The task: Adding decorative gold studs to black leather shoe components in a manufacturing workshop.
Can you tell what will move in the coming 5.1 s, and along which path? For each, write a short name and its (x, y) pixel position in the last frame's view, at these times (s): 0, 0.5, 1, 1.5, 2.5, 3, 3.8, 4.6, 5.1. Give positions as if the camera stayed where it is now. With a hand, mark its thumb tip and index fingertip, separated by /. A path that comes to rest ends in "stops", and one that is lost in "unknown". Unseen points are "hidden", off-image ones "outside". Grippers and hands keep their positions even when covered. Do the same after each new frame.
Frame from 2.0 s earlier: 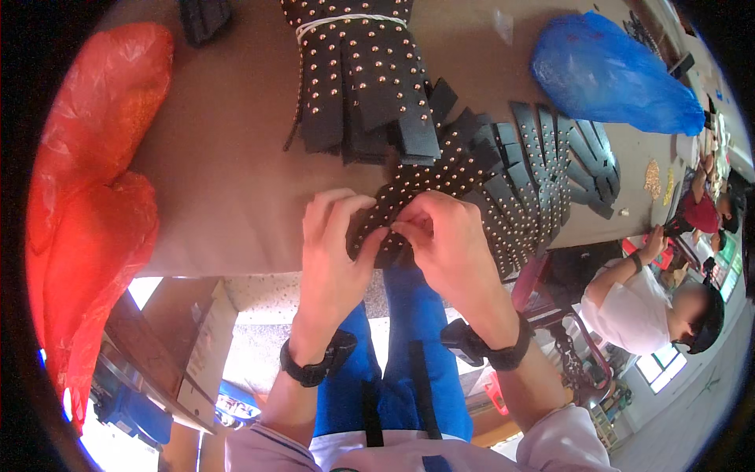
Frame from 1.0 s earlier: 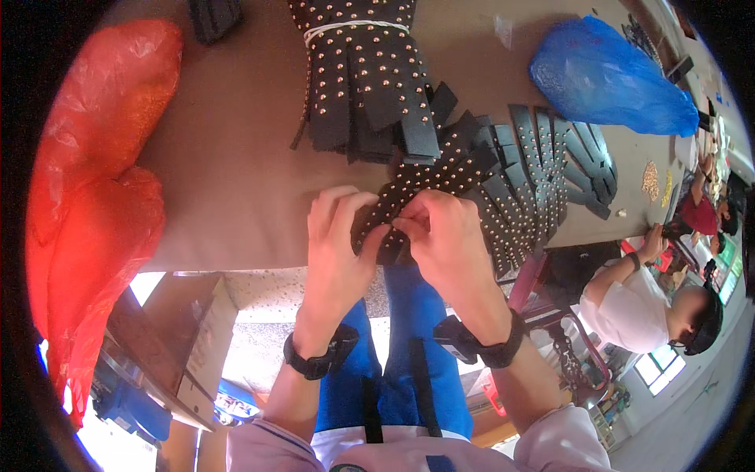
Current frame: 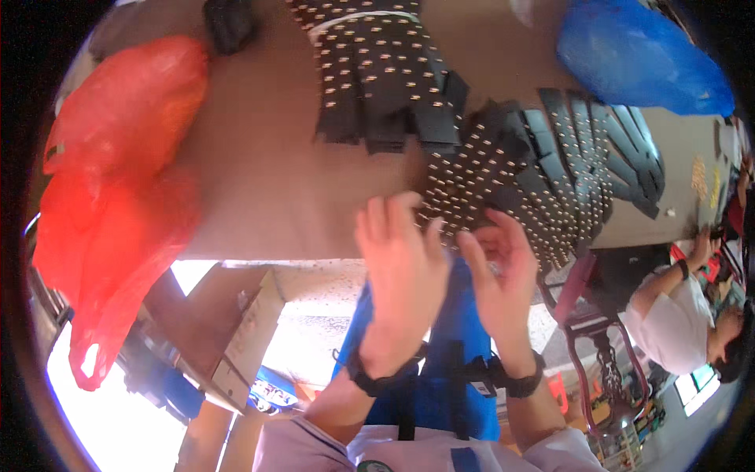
stack of gold-studded black leather pieces: (466, 179) (466, 179) (466, 179) (455, 191) (474, 226) (587, 257) (614, 197) (567, 186) (582, 279)
left hand: (426, 222)/(409, 199) (402, 249)/(367, 222) (340, 210)/(293, 175) (285, 317)/(283, 312) (470, 283)/(468, 270) (526, 228)/(519, 203) (573, 135)/(560, 120) (539, 160)/(513, 142) (574, 304)/(576, 274)
right hand: (465, 237)/(482, 215) (467, 228)/(476, 219) (463, 226)/(472, 219) (440, 241)/(459, 234) (511, 295)/(520, 257) (606, 277)/(613, 258) (648, 223)/(651, 200) (634, 227)/(632, 181) (609, 299)/(614, 265)

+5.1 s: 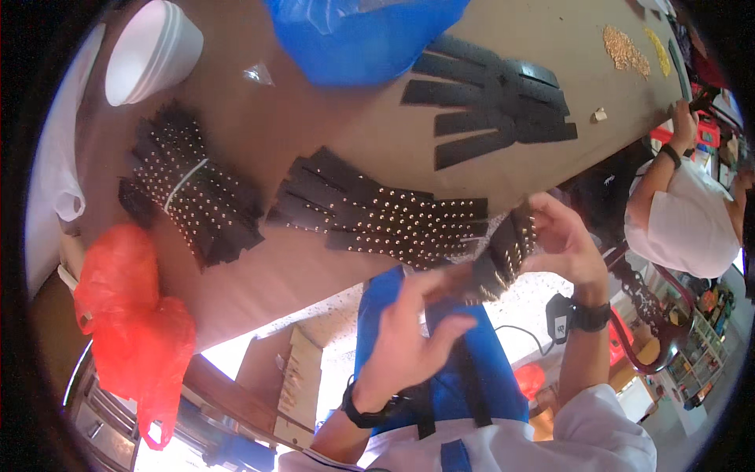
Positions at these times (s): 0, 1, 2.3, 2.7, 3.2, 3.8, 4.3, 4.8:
stack of gold-studded black leather pieces: (505, 254) (505, 263) (536, 241) (390, 256) (383, 227) (518, 249) (508, 280) (510, 288)
left hand: (457, 301)/(440, 274) (332, 262)/(326, 286) (330, 236)/(320, 235) (324, 258)/(338, 233) (368, 276)/(343, 255) (373, 231)/(342, 226) (375, 223)/(340, 219) (449, 319)/(465, 294)
right hand: (528, 272)/(519, 232) (548, 270)/(520, 243) (575, 257)/(571, 183) (440, 273)/(425, 235) (395, 227)/(380, 188) (524, 283)/(527, 233) (517, 316)/(502, 268) (508, 315)/(500, 278)

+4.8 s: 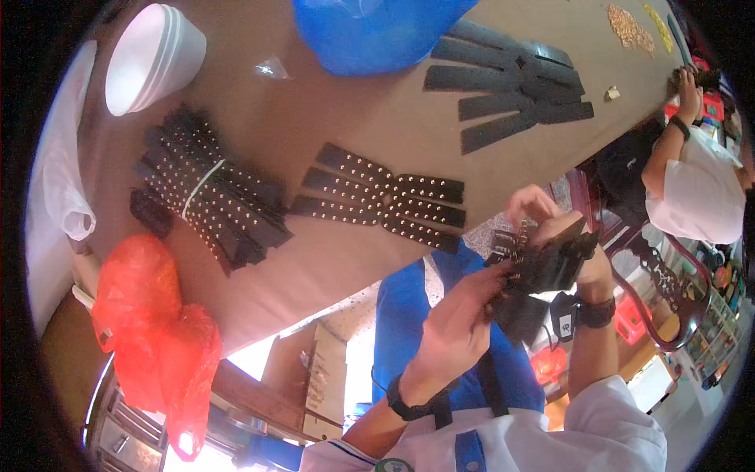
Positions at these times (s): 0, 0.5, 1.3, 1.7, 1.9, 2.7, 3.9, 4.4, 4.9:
stack of gold-studded black leather pieces: (537, 269) (568, 255) (372, 194) (391, 245) (392, 211) (405, 229) (363, 181) stops
plain black slotted leather piece: (521, 71) (521, 71) (521, 71) (521, 71) (521, 71) (521, 71) (501, 102) (593, 293) (590, 414)
left hand: (480, 305)/(495, 278) (396, 281)/(389, 257) (398, 230)/(369, 201) (396, 270)/(350, 233) (381, 257)/(334, 206) (401, 246)/(352, 220) (394, 314)/(342, 298) (415, 356)/(403, 313) (537, 388)/(559, 366)
right hand: (539, 296)/(529, 260) (570, 281)/(567, 215) (387, 214)/(390, 154) (379, 271)/(381, 146) (378, 263)/(371, 164) (368, 270)/(385, 201) (527, 90)/(528, 61) (606, 327)/(607, 308) (590, 437)/(597, 425)

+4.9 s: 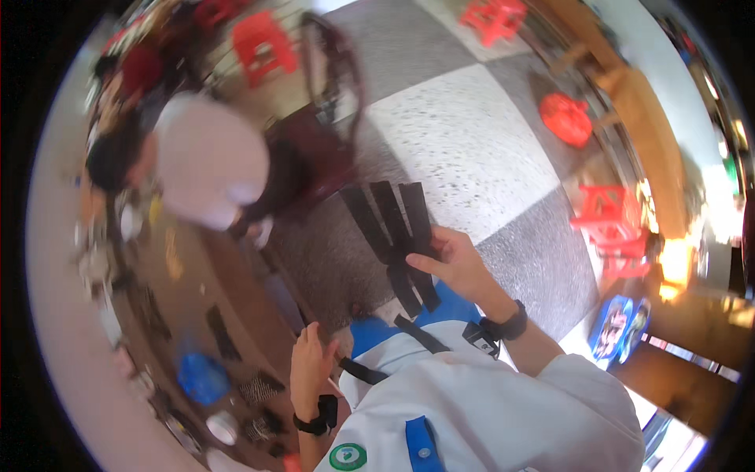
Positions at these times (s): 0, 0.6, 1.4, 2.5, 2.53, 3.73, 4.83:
plain black slotted leather piece: (399, 250) (571, 147) (593, 67) outside outside outside outside
left hand: (335, 341)/(317, 325) (376, 237)/(365, 232) (461, 50)/(454, 48) outside outside outside outside
right hand: (411, 262)/(406, 241) (580, 152)/(579, 155) (591, 59)/(591, 60) outside outside outside outside

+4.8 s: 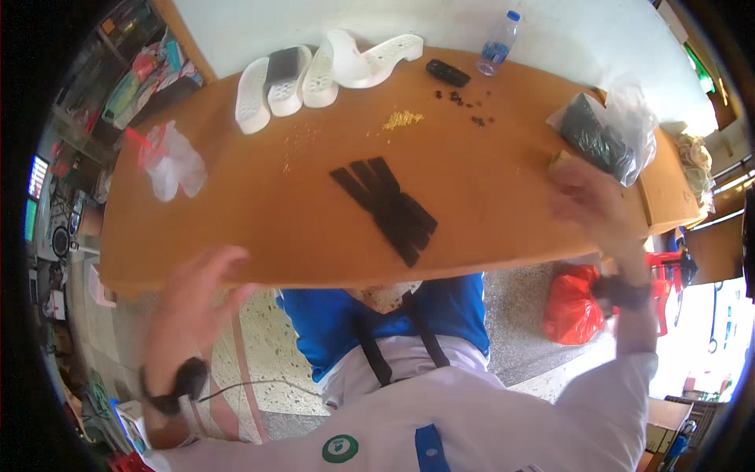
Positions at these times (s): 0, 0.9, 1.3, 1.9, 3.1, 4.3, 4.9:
plain black slotted leather piece: (389, 210) (382, 205) (382, 206) (380, 192) (374, 227) (372, 223) (372, 230)
left hand: (250, 289)/(240, 261) (335, 174)/(315, 161) (336, 178)/(328, 168) (327, 183)/(318, 176) (347, 207)/(341, 214) (341, 206)/(340, 200) (341, 208)/(342, 200)
right hand: (556, 203)/(550, 180) (398, 132)/(397, 134) (392, 139)/(393, 136) (370, 178)/(358, 173) (392, 137)/(398, 138) (354, 196)/(353, 196) (346, 199)/(345, 194)

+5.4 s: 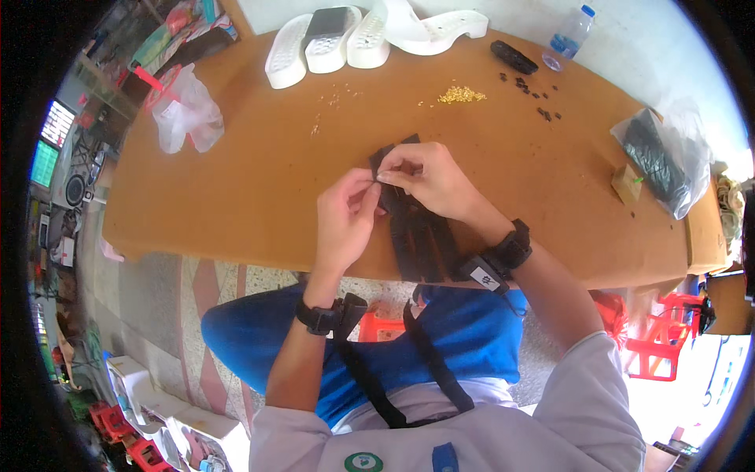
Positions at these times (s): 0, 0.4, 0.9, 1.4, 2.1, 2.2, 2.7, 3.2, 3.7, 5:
right hand: (387, 175)/(387, 170) (401, 160)/(406, 160) (437, 113)/(441, 114) (411, 140)/(414, 145) (400, 169)/(399, 169) (399, 168)/(399, 170) (395, 166)/(394, 164) (400, 165)/(399, 167) (426, 127)/(422, 138) (443, 101)/(453, 102)

